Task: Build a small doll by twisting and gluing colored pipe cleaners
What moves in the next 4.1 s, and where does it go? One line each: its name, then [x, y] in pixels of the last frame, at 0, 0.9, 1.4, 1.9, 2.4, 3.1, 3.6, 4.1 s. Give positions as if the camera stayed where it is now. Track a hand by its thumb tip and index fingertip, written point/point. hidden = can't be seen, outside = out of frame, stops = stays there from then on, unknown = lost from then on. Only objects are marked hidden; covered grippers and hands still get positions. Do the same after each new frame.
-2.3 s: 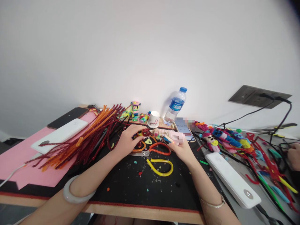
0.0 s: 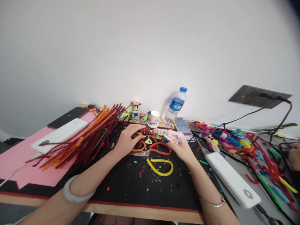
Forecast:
multicolored pipe cleaner doll with dark red hair: [144, 133] [144, 132] [144, 132] [144, 133] [144, 132] [143, 131] [139, 128] [122, 120]
pink hot glue gun: [173, 135] [173, 134] [174, 134] [174, 134] [174, 134] [173, 134] [172, 131] [159, 132]
left hand: [143, 135]/[146, 127] [143, 135]/[147, 128] [143, 135]/[146, 127] [144, 135]/[146, 129] [143, 135]/[146, 128] [144, 134]/[145, 126] [142, 129]/[141, 123] [124, 119]/[123, 122]
right hand: [166, 141]/[163, 134] [167, 141]/[170, 146] [168, 141]/[171, 145] [168, 142]/[170, 145] [167, 141]/[171, 145] [168, 141]/[167, 142] [170, 137]/[168, 129] [164, 140]/[160, 129]

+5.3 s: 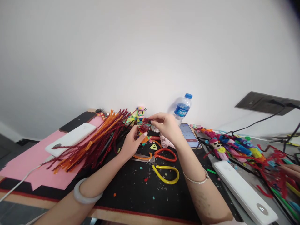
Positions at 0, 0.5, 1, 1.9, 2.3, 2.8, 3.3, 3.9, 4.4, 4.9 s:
right hand: [153, 121]/[148, 119] [150, 124]/[146, 124] [149, 125]/[146, 126] [153, 121]/[147, 122] [150, 125]/[145, 125] [149, 125]/[146, 127] stops

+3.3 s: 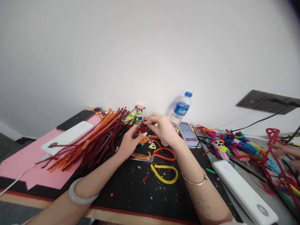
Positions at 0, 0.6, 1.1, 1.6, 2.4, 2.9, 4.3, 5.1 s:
multicolored pipe cleaner doll with dark red hair: [143, 131] [143, 131] [143, 131] [143, 131] [143, 131] [143, 131] [128, 122] [136, 125]
black pipe cleaner: hidden hidden hidden hidden hidden hidden [138, 140] [160, 120]
left hand: [146, 133]/[146, 126] [146, 134]/[146, 127] [146, 134]/[146, 128] [146, 134]/[146, 127] [146, 134]/[146, 128] [146, 134]/[146, 128] [129, 120]/[130, 117] [141, 129]/[139, 123]
right hand: [149, 124]/[144, 126] [148, 124]/[145, 126] [148, 124]/[145, 127] [148, 124]/[145, 127] [148, 124]/[145, 127] [148, 124]/[145, 127] [146, 140]/[143, 142] [174, 113]/[170, 111]

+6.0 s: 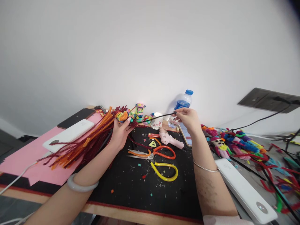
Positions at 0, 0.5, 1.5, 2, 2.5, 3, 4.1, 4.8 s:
multicolored pipe cleaner doll with dark red hair: [124, 117] [132, 120] [132, 119] [131, 120] [138, 124] [138, 124] [133, 120] [135, 121]
black pipe cleaner: [157, 117] [151, 128] [156, 129] stops
short orange pipe cleaner: [142, 154] [142, 154] [138, 142] stops
left hand: [131, 119]/[126, 116] [138, 124]/[136, 117] [137, 124]/[134, 119] [138, 125]/[135, 119] [144, 129]/[141, 122] [143, 128]/[141, 123] [139, 124]/[134, 120] [141, 127]/[138, 121]
right hand: [177, 115]/[174, 113] [162, 128]/[158, 129] [152, 141]/[148, 141] [149, 136]/[146, 137] [153, 137]/[148, 136] [153, 138]/[146, 135] [150, 141]/[146, 141] [171, 144]/[170, 136]

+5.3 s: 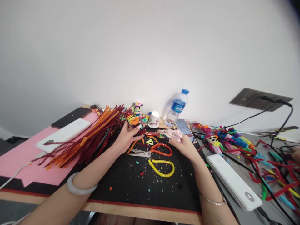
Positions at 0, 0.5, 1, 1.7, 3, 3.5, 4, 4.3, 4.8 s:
multicolored pipe cleaner doll with dark red hair: [134, 121] [132, 119] [134, 121] [136, 122] [128, 118] [124, 116] [125, 117] [130, 118] [132, 119]
pink hot glue gun: [173, 134] [172, 138] [173, 135] [169, 136] [167, 134] [165, 128] [169, 136] stops
left hand: [140, 127]/[137, 120] [137, 123]/[136, 119] [141, 126]/[138, 119] [142, 127]/[139, 119] [136, 123]/[132, 117] [133, 121]/[128, 116] [133, 121]/[128, 116] [138, 124]/[134, 118] [139, 125]/[135, 119]
right hand: [170, 140]/[168, 137] [168, 145]/[167, 139] [165, 141]/[165, 138] [163, 142]/[162, 140] [169, 140]/[167, 134] [163, 137]/[160, 133] [150, 144]/[148, 144] stops

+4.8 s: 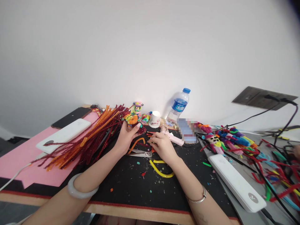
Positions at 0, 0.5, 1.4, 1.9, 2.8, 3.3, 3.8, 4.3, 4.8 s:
multicolored pipe cleaner doll with dark red hair: [132, 119] [133, 120] [137, 124] [138, 123] [135, 121] [134, 121] [134, 121] [124, 115] [84, 106]
left hand: [140, 125]/[136, 119] [141, 125]/[137, 120] [144, 128]/[141, 121] [145, 129]/[142, 120] [142, 126]/[138, 119] [141, 127]/[137, 120] [141, 127]/[137, 120] [133, 120]/[126, 115] [98, 105]/[91, 108]
right hand: [151, 143]/[148, 143] [148, 144]/[146, 145] [154, 137]/[151, 136] [153, 137]/[149, 137] [150, 139]/[146, 131] [148, 139]/[144, 132] [147, 140]/[143, 133] [151, 138]/[146, 133] [117, 132]/[110, 130]

